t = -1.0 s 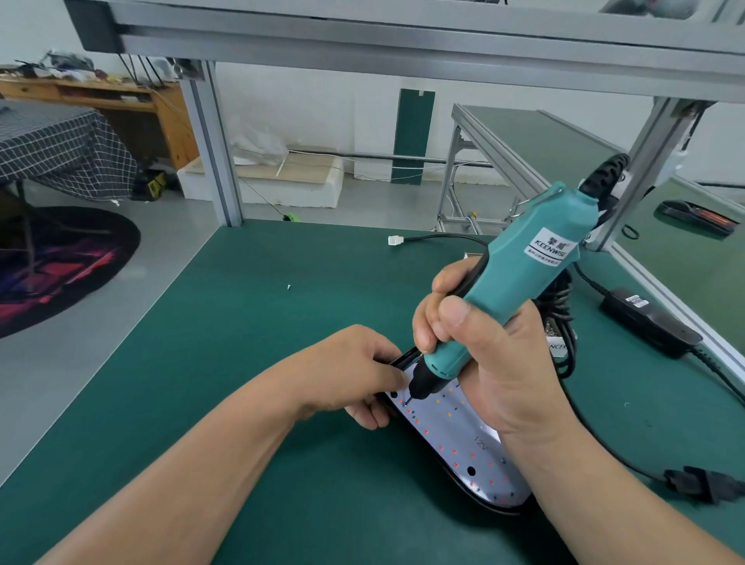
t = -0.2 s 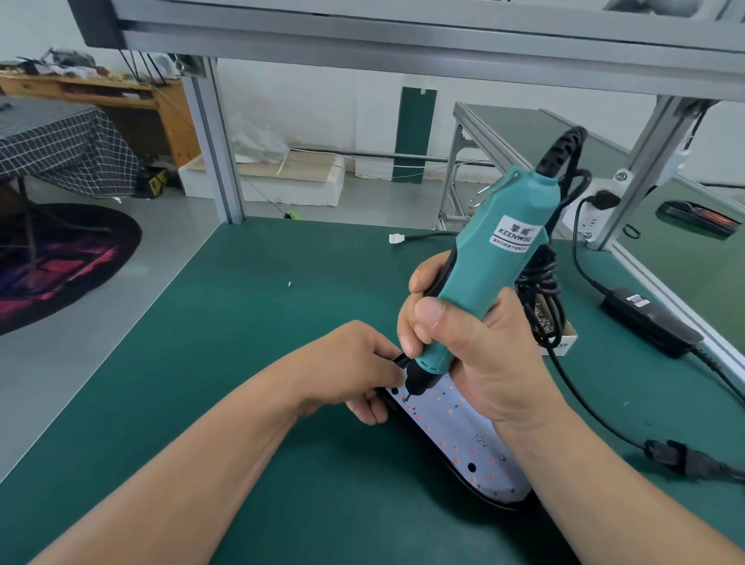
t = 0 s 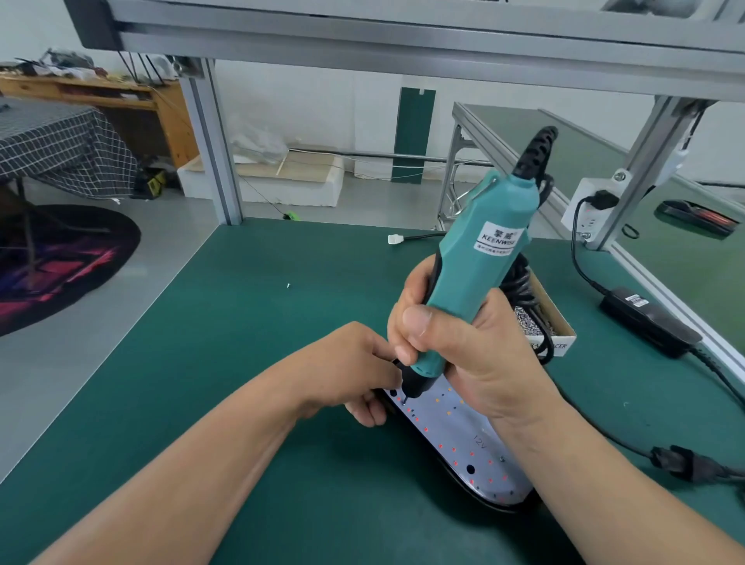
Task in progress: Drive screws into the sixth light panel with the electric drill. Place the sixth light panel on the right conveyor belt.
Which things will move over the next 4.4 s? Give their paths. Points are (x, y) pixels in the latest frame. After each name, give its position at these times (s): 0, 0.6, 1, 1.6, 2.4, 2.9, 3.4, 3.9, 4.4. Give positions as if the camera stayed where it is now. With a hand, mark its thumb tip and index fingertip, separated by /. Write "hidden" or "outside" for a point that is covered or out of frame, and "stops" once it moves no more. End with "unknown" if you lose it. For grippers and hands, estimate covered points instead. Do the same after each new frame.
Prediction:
teal electric screwdriver: (475, 268) (644, 230) (611, 331) (606, 368) (616, 365) (622, 362) stops
black-framed LED light panel with cable: (460, 435) (468, 424) (466, 424) (454, 417) (447, 371) (452, 334) (476, 314) (708, 294) hidden
left hand: (391, 381)/(407, 391) (393, 376)/(402, 390) (412, 376)/(394, 384) (406, 363)/(384, 379) (388, 337)/(382, 356) (393, 317)/(405, 328) (408, 314)/(419, 301) (420, 335)/(437, 332) unknown
right hand: (403, 313)/(415, 306) (624, 204)/(578, 218) (576, 321)/(587, 308) (571, 296)/(596, 275) (518, 292)/(509, 283) (505, 358)/(510, 320) (533, 335)/(529, 304) outside unknown

